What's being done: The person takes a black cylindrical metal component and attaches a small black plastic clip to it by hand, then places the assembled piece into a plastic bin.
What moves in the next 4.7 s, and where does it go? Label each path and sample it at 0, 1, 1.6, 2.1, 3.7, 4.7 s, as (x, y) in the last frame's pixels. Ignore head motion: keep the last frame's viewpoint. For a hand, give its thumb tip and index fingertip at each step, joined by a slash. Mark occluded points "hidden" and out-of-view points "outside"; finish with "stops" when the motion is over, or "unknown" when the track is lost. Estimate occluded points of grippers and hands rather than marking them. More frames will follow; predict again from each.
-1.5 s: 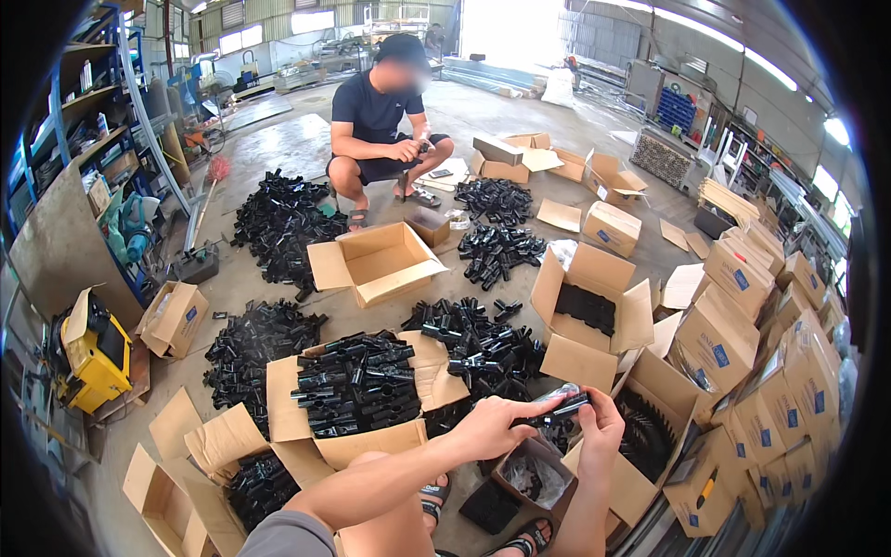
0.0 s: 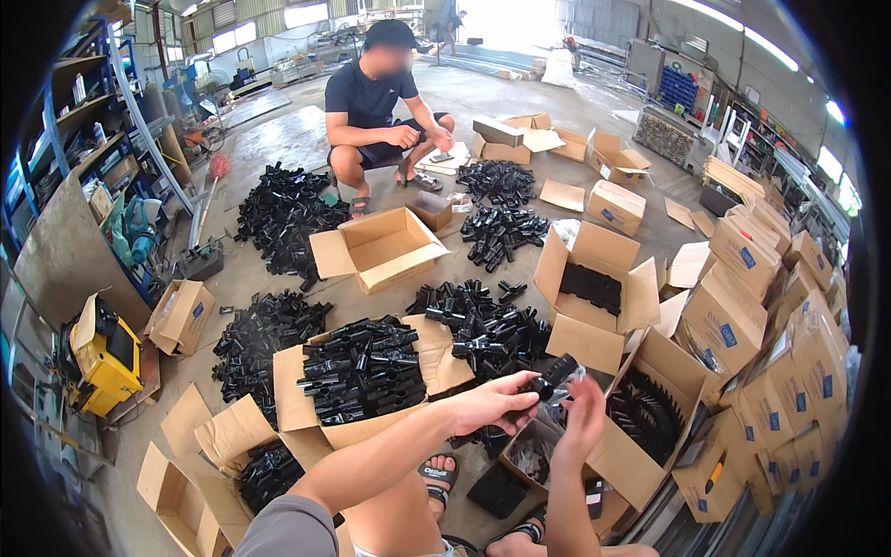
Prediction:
black cylindrical metal pipe joint: (548, 380) (543, 417) (536, 402) (529, 403) (527, 413) (527, 410)
left hand: (539, 395)/(548, 385) (523, 445)/(527, 429) (512, 427)/(517, 398) (508, 426)/(509, 399) (505, 426)/(507, 407) (508, 425)/(511, 406)
right hand: (581, 394)/(587, 379) (566, 406)/(565, 391) (561, 406)/(563, 404) (561, 417)/(563, 416) (538, 406)/(541, 400) (540, 410)/(541, 407)

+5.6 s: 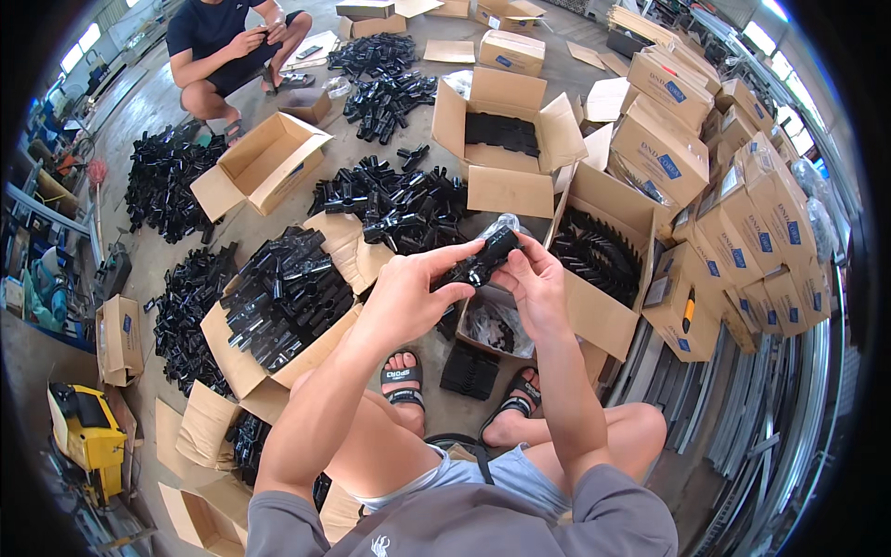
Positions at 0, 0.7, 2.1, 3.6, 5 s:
black cylindrical metal pipe joint: (483, 260) (482, 264) (444, 230) (470, 233) (478, 242)
left hand: (468, 293)/(476, 241) (471, 296)/(479, 246) (439, 249)/(426, 211) (464, 271)/(456, 212) (453, 288)/(456, 230)
right hand: (516, 252)/(505, 234) (509, 247)/(499, 236) (495, 278)/(493, 273) (496, 224)/(488, 232) (523, 229)/(489, 234)

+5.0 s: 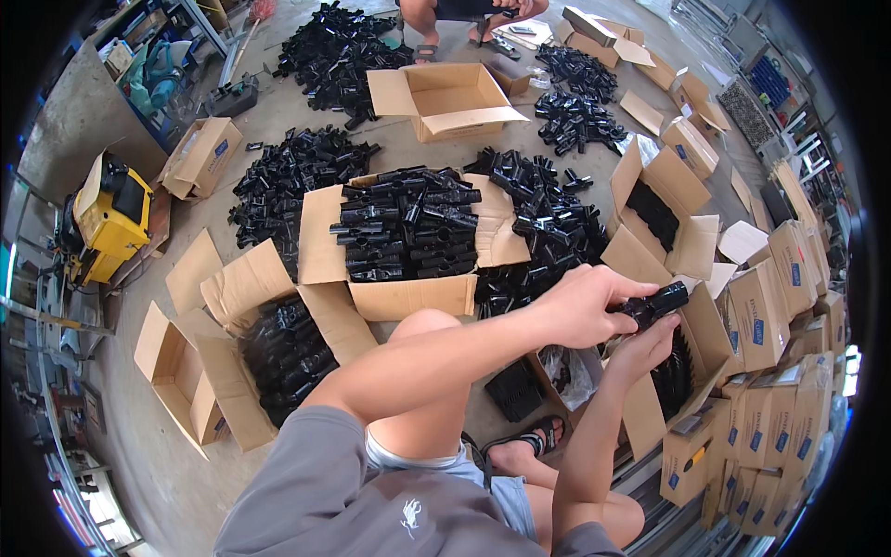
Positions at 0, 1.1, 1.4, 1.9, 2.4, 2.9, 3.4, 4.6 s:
black cylindrical metal pipe joint: (653, 305) (286, 412) hidden hidden hidden hidden hidden hidden
black cylindrical metal pipe joint: hidden hidden hidden hidden hidden (502, 386) (653, 333) (644, 357)
left hand: (626, 328)/(651, 287) (290, 423)/(288, 406) (284, 390)/(282, 382) (334, 358)/(336, 352) (386, 359)/(390, 352) (538, 408)/(558, 389) (622, 358)/(624, 342) (609, 394)/(627, 372)
right hand: (683, 318)/(652, 303) (573, 366)/(563, 375) (526, 402)/(529, 405) (502, 409)/(508, 406) (502, 408)/(503, 407) (504, 388)/(502, 390) (649, 352)/(642, 340) (635, 368)/(639, 355)

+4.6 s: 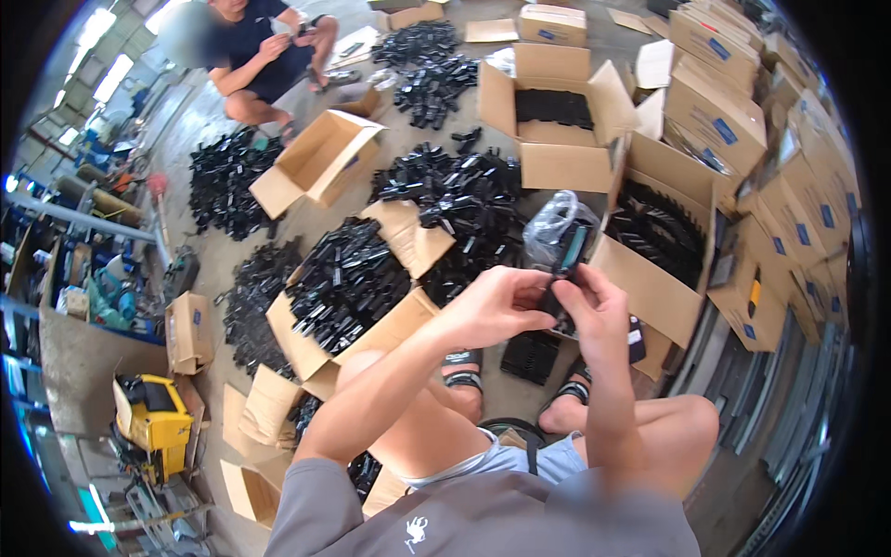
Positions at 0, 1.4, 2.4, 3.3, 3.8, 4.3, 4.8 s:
black cylindrical metal pipe joint: (564, 265) (577, 283) (493, 210) (512, 221) (512, 239) (514, 247) (528, 235)
left hand: (549, 326)/(563, 289) (559, 334)/(556, 306) (478, 251)/(466, 220) (490, 249)/(479, 234) (483, 267)/(486, 257) (482, 272)/(486, 266) (490, 271)/(502, 229)
right hand: (557, 284)/(559, 266) (581, 278)/(575, 258) (553, 238)/(562, 240) (570, 180)/(581, 169) (522, 234)/(523, 225) (530, 246)/(532, 241) (549, 234)/(548, 203)

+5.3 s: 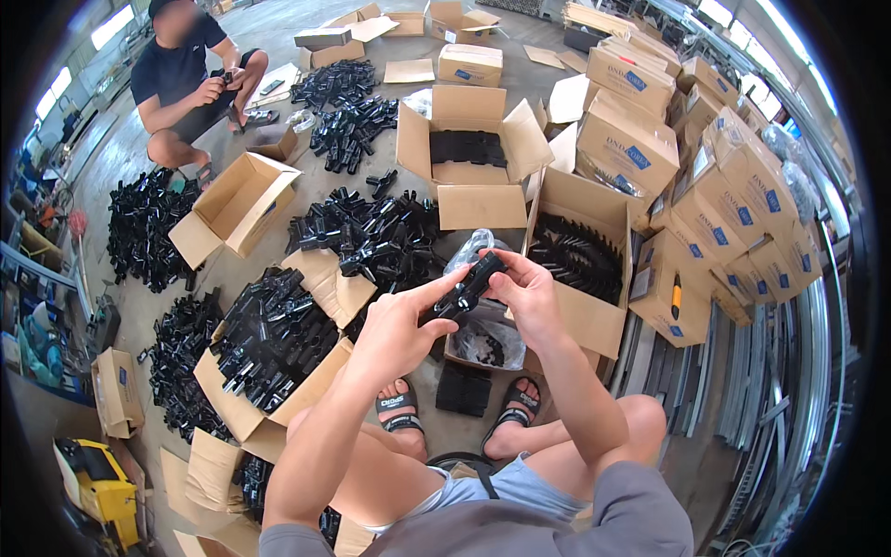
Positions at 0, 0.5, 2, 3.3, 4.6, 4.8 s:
black cylindrical metal pipe joint: (466, 290) (468, 293) (469, 283) (442, 240) (439, 247) (444, 253)
left hand: (450, 326)/(466, 264) (446, 334)/(464, 276) (468, 327)/(458, 262) (446, 287)/(422, 217) (448, 308)/(422, 229) (451, 311)/(427, 230)
right hand: (490, 274)/(485, 250) (495, 277)/(488, 254) (501, 246)/(484, 246) (482, 312)/(484, 309) (464, 227)/(466, 229) (465, 231)/(469, 240)

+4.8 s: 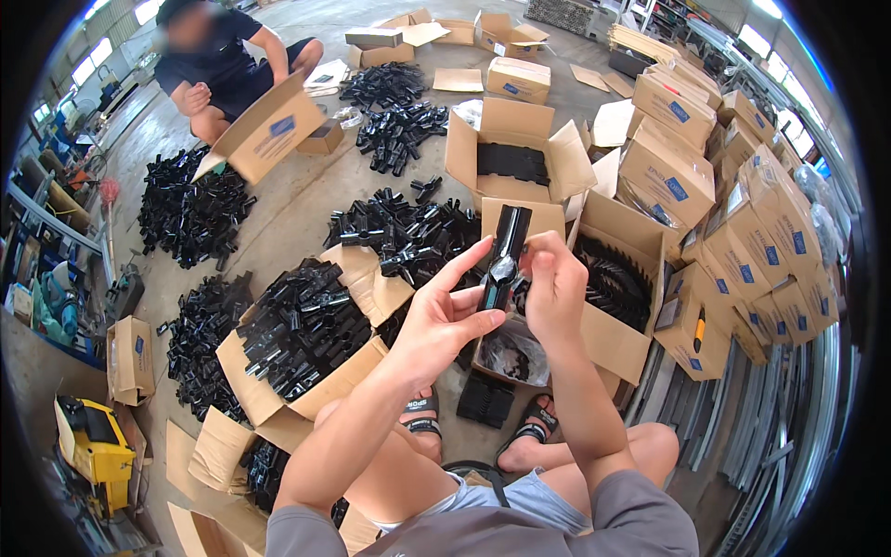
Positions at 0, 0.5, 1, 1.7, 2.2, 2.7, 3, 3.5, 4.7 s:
black cylindrical metal pipe joint: (501, 265) (510, 270) (510, 274) (474, 271) (500, 301) (497, 305) (487, 299) (466, 284) (483, 310)
left hand: (504, 321)/(487, 241) (507, 326)/(495, 247) (495, 327)/(500, 251) (473, 278)/(484, 274) (490, 341)/(484, 317) (487, 347)/(481, 334) (468, 337)/(460, 320) (446, 312)/(441, 285) (460, 342)/(456, 319)
right hand: (523, 247)/(524, 255) (528, 251)/(526, 260) (556, 247)/(535, 229) (513, 322)/(519, 288) (516, 297)/(514, 268) (511, 303)/(510, 278) (545, 244)/(529, 240) (521, 291)/(521, 291) (497, 304)/(496, 294)

